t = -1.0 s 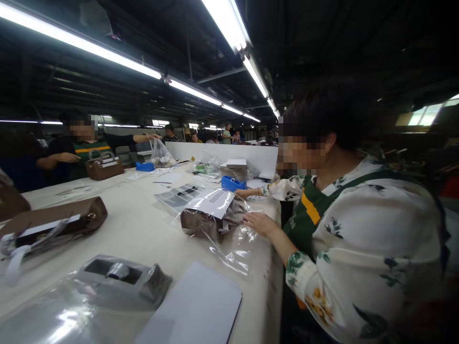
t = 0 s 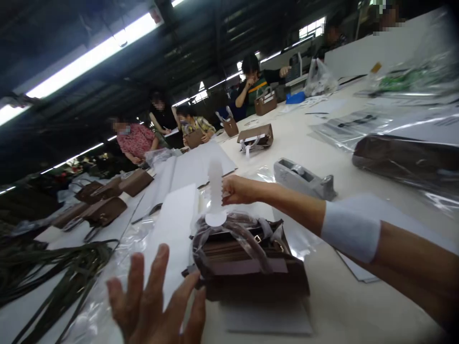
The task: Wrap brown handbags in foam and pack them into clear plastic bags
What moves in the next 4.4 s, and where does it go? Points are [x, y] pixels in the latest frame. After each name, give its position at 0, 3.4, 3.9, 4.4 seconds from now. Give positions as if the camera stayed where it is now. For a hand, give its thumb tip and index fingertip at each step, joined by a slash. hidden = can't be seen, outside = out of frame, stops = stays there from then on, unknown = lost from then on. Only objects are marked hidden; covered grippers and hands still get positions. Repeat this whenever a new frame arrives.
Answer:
brown handbag: [247, 263] hidden [264, 280] [264, 273]
white foam wrapping sheet: [265, 315] hidden [264, 265] [269, 266]

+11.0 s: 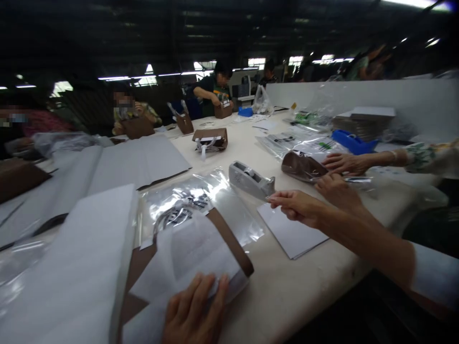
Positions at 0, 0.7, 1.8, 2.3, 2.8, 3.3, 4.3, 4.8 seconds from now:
brown handbag: [186, 268] [174, 294] [175, 291] [185, 281] [188, 280] [189, 284] [197, 319] [204, 294]
white foam wrapping sheet: [188, 266] [179, 288] [173, 286] [180, 280] [185, 271] [181, 280] [195, 320] [202, 291]
piece of clear tape: [267, 200] [225, 287] hidden hidden hidden hidden hidden hidden
left hand: [216, 303]/[225, 285] [215, 307]/[227, 284] [224, 324]/[239, 301] [118, 271]/[140, 243] [158, 242]/[158, 239] [135, 296]/[141, 279] outside [162, 325]/[147, 327]
right hand: [275, 207]/[272, 211] [226, 284]/[230, 293] [223, 262]/[211, 246] [170, 308]/[181, 246] [187, 263]/[176, 241] [188, 298]/[159, 288] [151, 323]/[138, 297] [172, 343]/outside

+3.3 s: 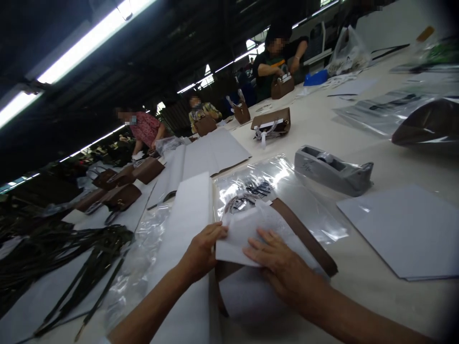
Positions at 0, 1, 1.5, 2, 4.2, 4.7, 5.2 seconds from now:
brown handbag: [265, 253] [279, 282] [282, 266] [277, 260] hidden hidden [267, 264]
white foam wrapping sheet: [258, 248] [277, 283] [280, 263] [275, 255] hidden hidden [267, 264]
piece of clear tape: hidden hidden hidden hidden hidden [382, 176] [263, 315]
left hand: [226, 248]/[229, 238] [253, 319]/[246, 315] [246, 274]/[236, 271] [240, 259]/[236, 257] unknown
right hand: [266, 264]/[242, 248] [245, 269]/[231, 249] [257, 290]/[230, 277] [259, 290]/[237, 273] [376, 154]/[381, 152] [378, 175]/[396, 178] [273, 318]/[275, 314]

